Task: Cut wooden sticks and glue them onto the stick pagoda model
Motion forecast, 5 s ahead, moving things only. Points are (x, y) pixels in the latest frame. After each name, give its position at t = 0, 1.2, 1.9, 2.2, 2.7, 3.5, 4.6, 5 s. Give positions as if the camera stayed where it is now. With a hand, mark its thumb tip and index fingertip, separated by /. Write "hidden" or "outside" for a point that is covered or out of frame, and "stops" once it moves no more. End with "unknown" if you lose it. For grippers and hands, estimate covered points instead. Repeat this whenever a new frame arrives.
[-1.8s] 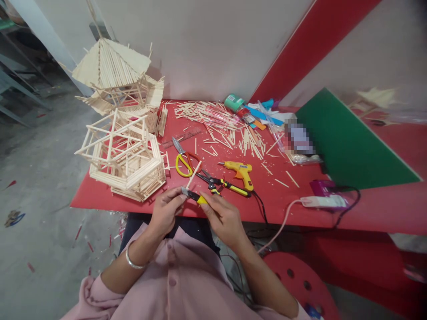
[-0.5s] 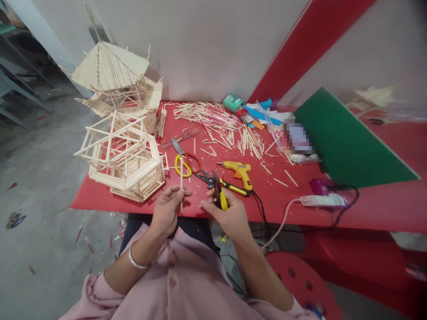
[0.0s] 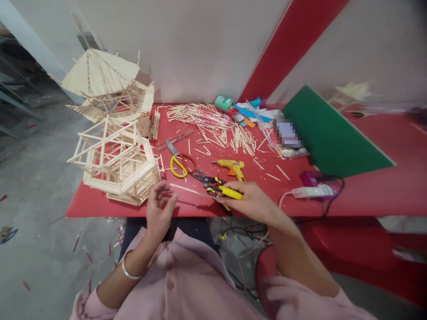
yellow utility knife: (229, 192) (197, 198) (195, 199) (194, 198) (198, 196) (194, 199) (215, 199) (217, 196)
long wooden stick: (188, 189) (188, 180) (186, 181) (186, 180) (182, 183) (183, 181) (177, 183) (173, 199)
left hand: (178, 196)/(169, 187) (186, 196)/(188, 198) (182, 195)/(182, 208) (183, 193)/(185, 200) (180, 190)/(182, 197) (180, 192)/(181, 205) (178, 192)/(180, 191) (187, 200)/(187, 198)
right hand: (215, 199)/(219, 199) (199, 202)/(197, 191) (196, 204)/(197, 191) (198, 201)/(192, 196) (200, 200)/(193, 193) (195, 203)/(193, 193) (201, 201)/(198, 198) (199, 200)/(202, 201)

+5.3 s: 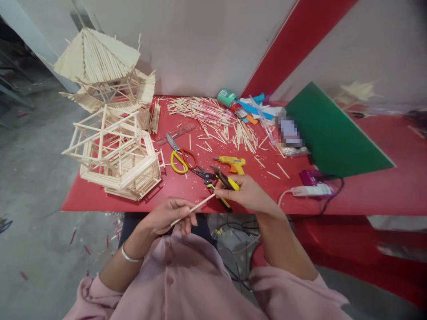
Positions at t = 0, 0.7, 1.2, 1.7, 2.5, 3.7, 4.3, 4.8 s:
yellow utility knife: (231, 182) (196, 193) (194, 193) (191, 187) (194, 185) (210, 179) (224, 173) (196, 190)
long wooden stick: (193, 209) (185, 176) (185, 176) (182, 170) (183, 169) (173, 177) (190, 198) (187, 175)
left hand: (192, 207)/(197, 212) (184, 192)/(184, 193) (180, 188)/(185, 194) (180, 181)/(180, 188) (182, 179)/(182, 183) (181, 177)/(177, 181) (193, 198)/(197, 205) (184, 185)/(183, 191)
right hand: (214, 191)/(217, 192) (199, 198)/(195, 187) (198, 198)/(194, 187) (195, 192)/(193, 180) (200, 188)/(192, 178) (192, 181)/(194, 180) (210, 178)/(212, 176) (200, 195)/(194, 186)

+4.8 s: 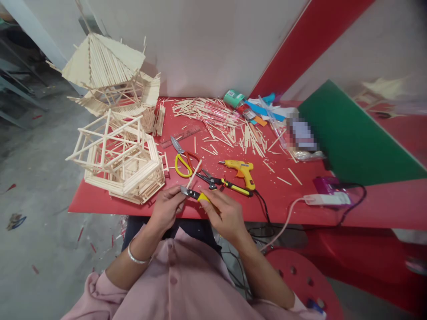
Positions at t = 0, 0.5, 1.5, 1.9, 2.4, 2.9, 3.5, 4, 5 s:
yellow utility knife: (201, 196) (199, 197) (198, 197) (196, 196) (204, 204) (231, 194) (204, 198) (201, 199) (200, 201)
long wooden stick: (191, 180) (189, 179) (188, 180) (186, 181) (184, 180) (196, 215) (193, 183) stops
left hand: (188, 191)/(187, 197) (190, 192)/(185, 197) (188, 192)/(182, 200) (186, 191)/(180, 200) (189, 190)/(187, 189) (200, 212)/(202, 212) (192, 196)/(190, 199) (191, 196)/(190, 198) (189, 195)/(184, 205)
right hand: (204, 201)/(199, 192) (202, 202)/(197, 190) (201, 202)/(197, 191) (198, 202)/(197, 191) (190, 205)/(195, 203) (216, 199)/(217, 197) (205, 203)/(201, 191) (205, 203)/(200, 192) (203, 205)/(198, 195)

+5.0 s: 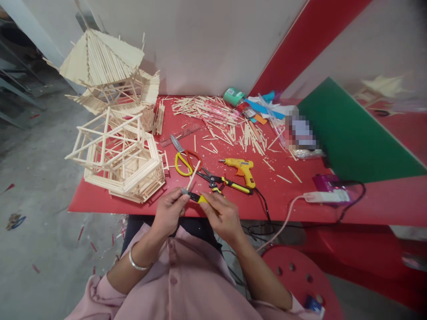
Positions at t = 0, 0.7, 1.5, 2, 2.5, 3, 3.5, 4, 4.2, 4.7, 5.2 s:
yellow utility knife: (200, 199) (201, 197) (189, 146) (190, 147) (190, 147) hidden hidden hidden hidden hidden hidden
long wooden stick: (190, 182) (190, 181) (176, 194) (21, 121) (30, 110) (32, 89) (47, 90) (45, 96) (46, 98) (29, 117) (26, 121)
yellow hot glue gun: (242, 166) (242, 166) (242, 166) (242, 166) (206, 146) (135, 107) (109, 114) (91, 121) (91, 123) (75, 115) (78, 118)
left hand: (190, 194)/(185, 204) (189, 193)/(187, 204) (164, 208)/(176, 198) (19, 157)/(31, 147) (42, 133)/(35, 126) (52, 121)/(52, 123) (62, 121)/(64, 123) (60, 125)/(62, 127) (61, 125)/(61, 128) (50, 129)/(39, 130) (48, 131)/(35, 134)
right hand: (203, 203)/(198, 193) (203, 201)/(203, 190) (192, 146)/(191, 142) (244, 178)/(246, 175) unknown

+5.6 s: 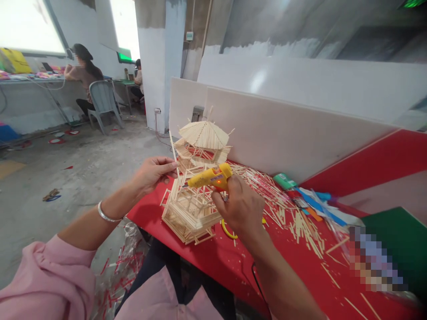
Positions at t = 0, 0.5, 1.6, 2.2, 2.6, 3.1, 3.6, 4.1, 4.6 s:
long wooden stick: (174, 156) (177, 154) (196, 157) (199, 157) (201, 161) (205, 168) (207, 172) (208, 177) (208, 178)
yellow hot glue gun: (213, 176) (213, 176) (225, 176) (224, 176) (223, 176) (233, 176) (234, 175) (237, 175) (236, 187)
left hand: (182, 165)/(176, 167) (182, 166)/(179, 167) (192, 169)/(195, 173) (192, 169)/(194, 172) (194, 170)/(196, 174) (198, 175)/(198, 179) (198, 177)/(199, 183) stops
right hand: (219, 187)/(223, 182) (219, 186)/(222, 181) (232, 187)/(234, 184) (231, 187)/(234, 182) (231, 187)/(233, 182) (240, 187)/(243, 182) (241, 188)/(242, 185) (243, 188)/(245, 184) (238, 192)/(243, 196)

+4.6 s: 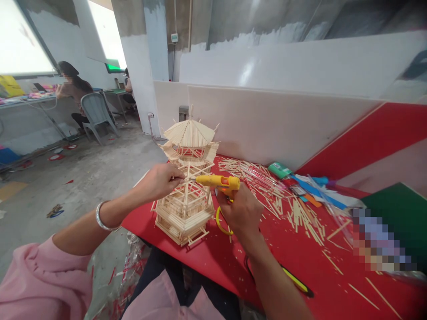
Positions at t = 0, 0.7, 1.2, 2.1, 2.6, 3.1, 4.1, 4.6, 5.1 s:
yellow hot glue gun: (222, 182) (218, 191) (214, 193) (222, 190) (224, 187) (236, 179) (238, 178) (242, 178) (310, 249)
left hand: (181, 180)/(183, 186) (182, 181)/(184, 185) (181, 180)/(183, 185) (182, 180)/(185, 186) (182, 180)/(184, 187) (182, 180)/(186, 186) (181, 181)/(183, 188) (183, 181)/(185, 186) (175, 176)/(177, 178)
right hand: (223, 187)/(229, 191) (225, 188)/(225, 192) (222, 188)/(223, 194) (226, 188)/(229, 194) (229, 184)/(232, 189) (236, 184)/(241, 186) (237, 185)/(243, 186) (228, 185)/(238, 185) (310, 250)/(313, 265)

